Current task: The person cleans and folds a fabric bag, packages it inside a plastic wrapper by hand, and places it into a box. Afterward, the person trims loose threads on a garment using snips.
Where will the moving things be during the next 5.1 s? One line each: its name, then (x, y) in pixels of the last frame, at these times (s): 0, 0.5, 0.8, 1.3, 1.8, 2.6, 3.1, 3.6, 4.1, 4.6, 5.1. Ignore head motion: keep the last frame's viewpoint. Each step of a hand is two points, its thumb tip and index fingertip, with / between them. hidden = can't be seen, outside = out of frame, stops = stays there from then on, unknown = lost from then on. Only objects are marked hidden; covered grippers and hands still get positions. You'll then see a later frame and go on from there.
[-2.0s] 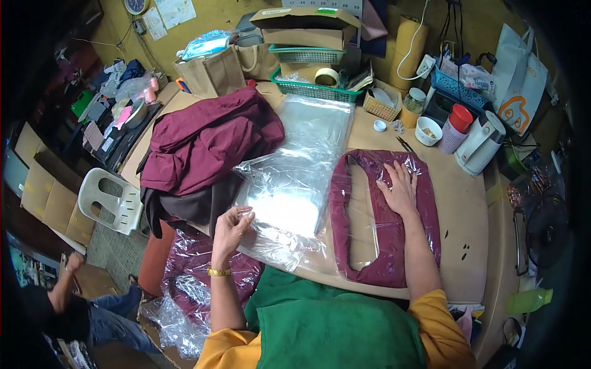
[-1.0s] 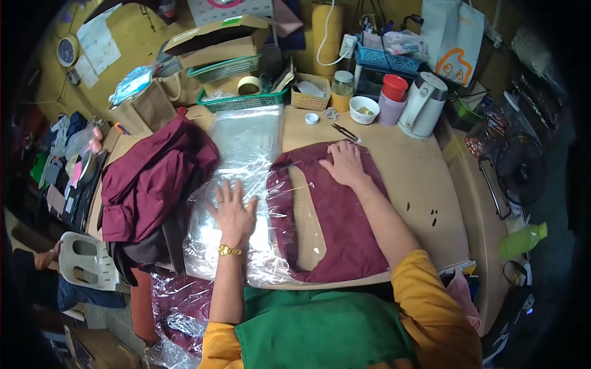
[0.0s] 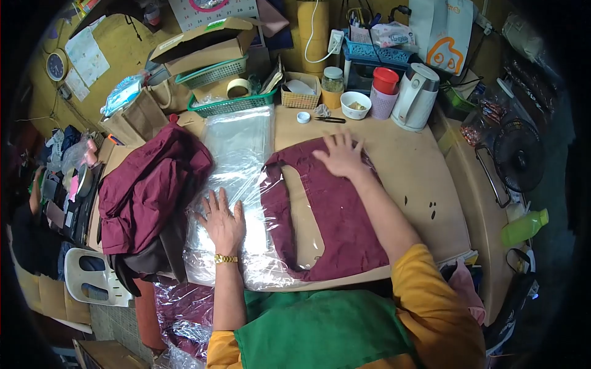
maroon fabric bag in clear plastic wrapper: (321, 210) (321, 210) (321, 210) (324, 212) (325, 211) (317, 213) (310, 220) (240, 255) (176, 333) (205, 320) (193, 330)
left hand: (239, 204)/(219, 190) (238, 204)/(218, 192) (237, 204)/(217, 191) (351, 289)/(362, 250) (352, 286)/(358, 251) (246, 227)/(229, 205) (200, 251)/(173, 241) (165, 305)/(160, 292) outside (212, 348)/(210, 352) (177, 306)/(161, 294)
right hand: (316, 152)/(328, 135) (316, 220)/(315, 193) (350, 249)/(355, 223) (380, 264)/(384, 257) (396, 237)/(402, 242) (335, 233)/(342, 204) (370, 204)/(380, 182) (320, 218)/(303, 203) (180, 304)/(171, 301) (235, 325)/(217, 311) (240, 325)/(211, 312)

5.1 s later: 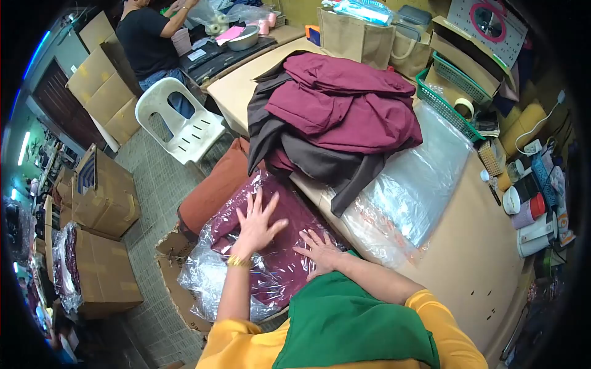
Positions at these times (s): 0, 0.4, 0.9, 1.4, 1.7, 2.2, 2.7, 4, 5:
maroon fabric bag in clear plastic wrapper: (266, 251) (298, 248) stops
black thread snips: (494, 195) (494, 195) (496, 196) (480, 197) (478, 205) (486, 227) (494, 255) (448, 293) (458, 236)
maroon fabric bag with dark lining pulled out: (344, 101) (344, 101) (344, 101) (344, 100) (358, 84) (404, 105) (420, 212) (432, 260) (448, 271)
left hand: (284, 221)/(276, 197) (289, 189)/(289, 192) (362, 167)/(365, 162) (390, 98)/(377, 79) (387, 26)/(378, 25) (478, 126)/(470, 126) (432, 275)/(437, 246) (428, 193)/(419, 166) (465, 247)/(468, 232)
right hand: (311, 280)/(295, 247) (315, 292)/(302, 274) (482, 193)/(488, 181) (485, 204)/(491, 203) (486, 215)/(488, 212) (489, 220)/(485, 217) (497, 253)/(493, 246) (463, 297)/(462, 280) (460, 243)/(460, 243)

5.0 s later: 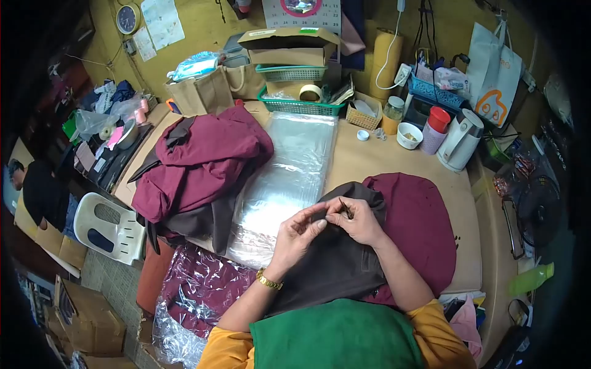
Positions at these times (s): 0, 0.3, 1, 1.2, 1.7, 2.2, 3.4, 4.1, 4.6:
black thread snips: (344, 208) (341, 218) (353, 220) (349, 227) (347, 229) (338, 220) (339, 217) (331, 219) (343, 220)
maroon fabric bag with dark lining pulled out: (369, 240) (374, 241) (374, 241) (378, 243) stops
left hand: (325, 221)/(325, 205) (320, 218)/(327, 213) (316, 224)/(314, 210) (320, 214)/(322, 213) (311, 215)/(316, 214) (311, 214)/(313, 215) (312, 218)/(315, 219) unknown
right hand: (327, 219)/(330, 218) (326, 222)/(328, 214) (338, 220)/(346, 222) (333, 226)/(340, 224) (331, 227)/(340, 230) (340, 227)/(343, 211) (340, 223)/(342, 215) (339, 223)/(341, 219) (335, 224)/(338, 212)

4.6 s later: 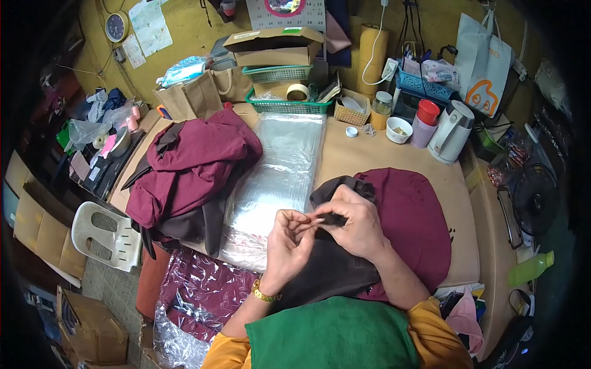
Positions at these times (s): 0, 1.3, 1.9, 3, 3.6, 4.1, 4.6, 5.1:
black thread snips: (329, 218) (313, 220) (332, 208) hidden hidden (340, 220) stops
maroon fabric bag with dark lining pulled out: (369, 240) (367, 239) (365, 240) (373, 218) (381, 203) stops
left hand: (313, 226)/(304, 220) (295, 217)/(294, 218) (237, 204)/(246, 204) (284, 230)/(284, 241) (315, 244)/(307, 236) (311, 270)/(302, 242) (315, 237)/(314, 225) (309, 232)/(311, 225)
right hand: (321, 222)/(323, 210) (318, 226)/(324, 212) (318, 208)/(322, 210) (382, 213)/(376, 197) (325, 225)/(322, 208) (326, 212)/(332, 220) stops

